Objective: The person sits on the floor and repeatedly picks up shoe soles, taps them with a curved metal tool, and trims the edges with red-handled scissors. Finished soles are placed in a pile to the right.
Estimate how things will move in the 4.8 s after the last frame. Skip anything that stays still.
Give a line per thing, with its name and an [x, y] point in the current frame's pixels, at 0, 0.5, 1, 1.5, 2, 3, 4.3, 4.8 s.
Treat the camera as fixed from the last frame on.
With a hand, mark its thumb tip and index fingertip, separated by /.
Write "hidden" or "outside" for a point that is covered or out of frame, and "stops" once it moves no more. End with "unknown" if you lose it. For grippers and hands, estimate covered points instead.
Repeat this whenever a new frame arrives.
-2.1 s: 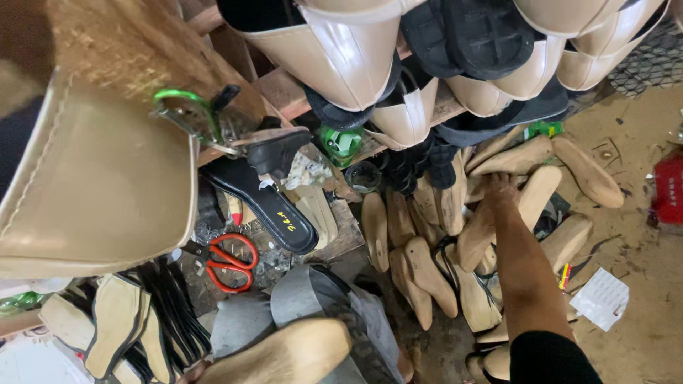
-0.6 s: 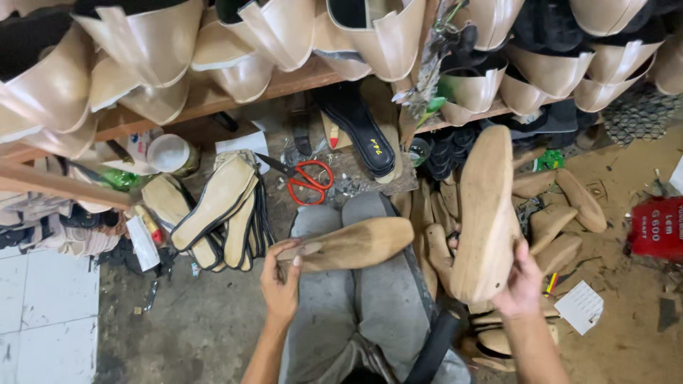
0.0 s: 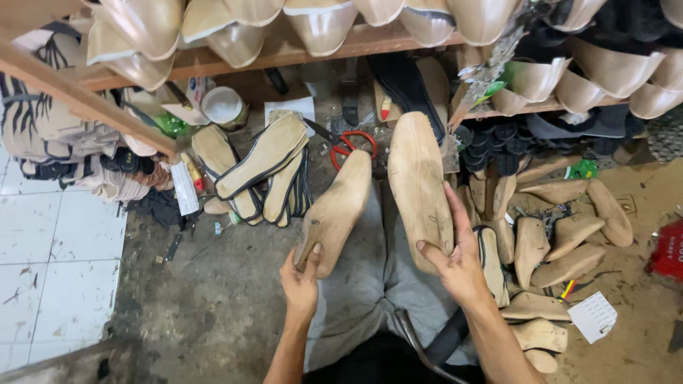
wooden shoe last: [334, 213] [281, 294] [308, 282] [302, 284] stops
wooden shoe last with pen marks: [419, 192] [381, 214] [384, 211] [384, 213] [381, 212] [390, 223] [353, 178] [352, 184]
tan insole with black edging: [261, 156] [261, 156] [261, 156] [261, 156] [268, 146] [357, 225] hidden hidden
left hand: [316, 249]/[315, 242] [270, 298]/[274, 303] [313, 287]/[309, 284] [271, 225]/[268, 209] [268, 175]/[262, 141] [344, 210]/[369, 191] [317, 152]/[358, 137] [316, 159]/[354, 141]
right hand: [421, 249]/[446, 187] [396, 263]/[399, 213] [398, 261]/[401, 210] [397, 259]/[400, 209] [392, 261]/[397, 211] [402, 283]/[418, 230] [392, 255]/[399, 215] [391, 257]/[395, 221]

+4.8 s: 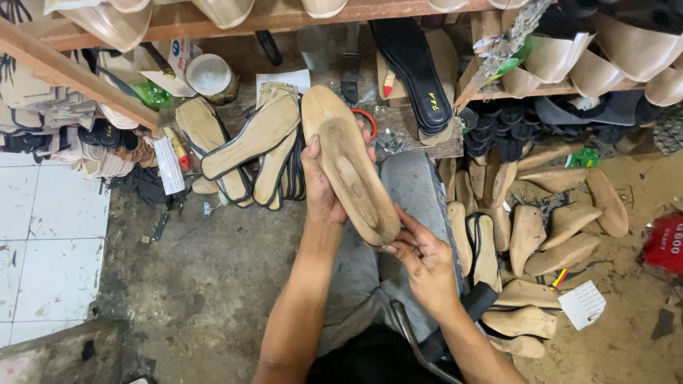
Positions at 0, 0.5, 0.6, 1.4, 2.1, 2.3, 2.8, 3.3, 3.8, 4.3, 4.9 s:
wooden shoe last with pen marks: [350, 166] [370, 191] [378, 196] [389, 186] [399, 177] [393, 178] [386, 176] [384, 177] [382, 177] [392, 175] [391, 177]
tan insole with black edging: hidden [331, 141] [340, 134] [402, 191] [395, 196] stops
curved metal hammer with black handle: [435, 339] [435, 339] [435, 339] [435, 339] [435, 339] [435, 339] [435, 339] [435, 339] [435, 339] [435, 339] [435, 292]
left hand: [312, 137]/[353, 119] [318, 154]/[370, 135] [325, 158]/[380, 138] [408, 211]/[444, 187] [393, 180]/[412, 166] [395, 204]/[395, 195] [388, 207]/[387, 196] stops
right hand: [389, 244]/[394, 206] [405, 277]/[394, 230] [407, 285]/[397, 235] [453, 230]/[483, 204] [431, 238]/[399, 195] [429, 238]/[400, 193] [375, 136]/[368, 127] [366, 124]/[362, 119] [412, 162]/[411, 155] [394, 205]/[396, 191] [447, 314]/[448, 288]

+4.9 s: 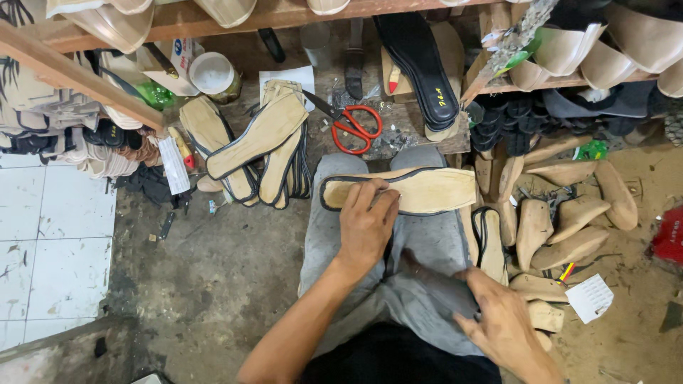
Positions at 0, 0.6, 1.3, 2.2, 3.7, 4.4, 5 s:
wooden shoe last with pen marks: [397, 174] [397, 173] [397, 172] [398, 170] [376, 162] [376, 154] [378, 209]
tan insole with black edging: [399, 192] [399, 191] [399, 190] [397, 186] [339, 117] [340, 136] [341, 150]
curved metal hammer with black handle: [443, 290] [442, 234] [467, 253] [439, 227] [445, 344] stops
left hand: [394, 203]/[395, 193] [393, 204]/[394, 190] [401, 204]/[391, 175] [404, 206]/[390, 166] [362, 174]/[383, 157] [354, 150]/[394, 142] [367, 180]/[361, 160]
right hand: [454, 311]/[456, 284] [428, 249]/[439, 228] [435, 254]/[441, 240] [427, 245]/[439, 223] [425, 266]/[429, 239] [404, 244]/[412, 206] [400, 299]/[405, 243]

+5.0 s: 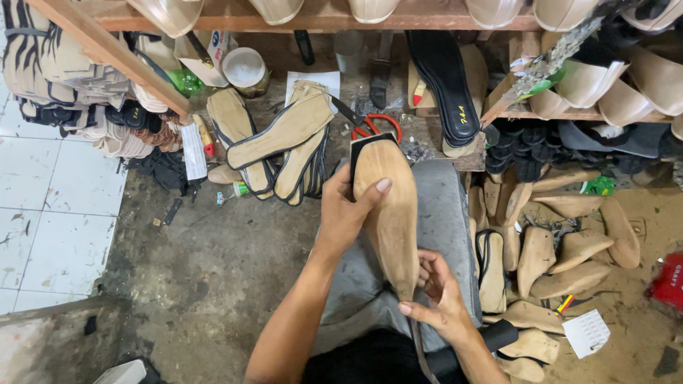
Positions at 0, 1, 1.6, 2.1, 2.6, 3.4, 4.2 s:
wooden shoe last with pen marks: [390, 217] [393, 192] [392, 172] [369, 219] [377, 285] [380, 273] [378, 281]
tan insole with black edging: [360, 155] [357, 126] [342, 143] [330, 158] [355, 211] [366, 189] [391, 211]
red-handled scissors: [364, 127] [364, 127] [364, 127] [364, 127] [361, 128] [433, 250] [487, 246]
left hand: [383, 186]/[379, 167] [372, 149]/[407, 142] [366, 122]/[403, 119] [354, 172]/[357, 162] [371, 236]/[374, 230] [382, 219]/[387, 210] [401, 245]/[411, 228]
right hand: [402, 308]/[411, 253] [456, 259]/[419, 242] [480, 233]/[421, 224] [396, 309]/[396, 266] [377, 140]/[370, 127] [418, 271]/[427, 235] [432, 265]/[453, 248]

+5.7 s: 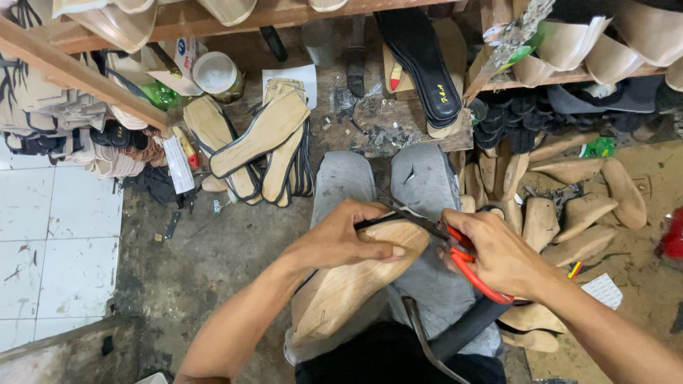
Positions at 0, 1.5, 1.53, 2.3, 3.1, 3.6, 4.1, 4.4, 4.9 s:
wooden shoe last with pen marks: [354, 281] [353, 254] [351, 247] [422, 264] [308, 163] [306, 147] [326, 156] [325, 161] [329, 166]
tan insole with black edging: [374, 221] hidden hidden hidden [322, 131] [322, 114] [342, 123] [341, 127] [341, 129]
red-handled scissors: [452, 243] [454, 275] [459, 275] [494, 219] [417, 238] [431, 247] [429, 244] [429, 245] [429, 232]
left hand: [399, 257]/[400, 239] [311, 207]/[308, 188] [306, 207]/[304, 189] [420, 335]/[430, 282] [375, 194]/[352, 173] [374, 206]/[356, 177] [385, 224]/[374, 194] [380, 224]/[369, 193] [379, 229]/[370, 197]
right hand: [451, 258]/[469, 240] [426, 312]/[425, 277] [426, 314]/[427, 276] [457, 236]/[464, 218] [398, 241]/[402, 205] [410, 242]/[435, 250] [417, 240]/[431, 243] [415, 242]/[428, 241] [418, 232]/[431, 237]

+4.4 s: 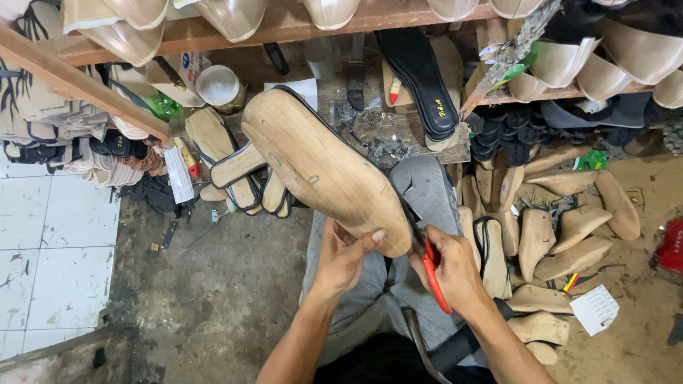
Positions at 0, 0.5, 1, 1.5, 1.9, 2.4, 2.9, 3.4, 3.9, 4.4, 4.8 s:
wooden shoe last with pen marks: [326, 173] [329, 177] [325, 218] [324, 220] [358, 225] [399, 224] [400, 222] [397, 239] [385, 262] [304, 293] [410, 234]
tan insole with black edging: [341, 140] [341, 141] hidden hidden hidden hidden hidden hidden hidden [358, 252] [406, 191]
red-handled scissors: [428, 256] [428, 244] [387, 142] [358, 127] stops
left hand: [380, 235]/[368, 205] [379, 240]/[369, 209] [367, 254]/[351, 230] [368, 250]/[352, 228] [405, 255]/[391, 231] [396, 271]/[401, 260] [316, 226]/[322, 218] [341, 259]/[331, 251] [316, 287]/[323, 272] [237, 348]/[259, 326] [361, 306]/[351, 277]
right hand: [414, 253]/[427, 253] [417, 243]/[429, 249] [400, 158]/[403, 130] [370, 147]/[367, 126] [415, 252]/[416, 238] [462, 225]/[454, 222] [471, 219]/[461, 222] [469, 222]/[458, 223] [460, 234]/[448, 231] [446, 229]/[438, 226] [387, 308]/[417, 246]

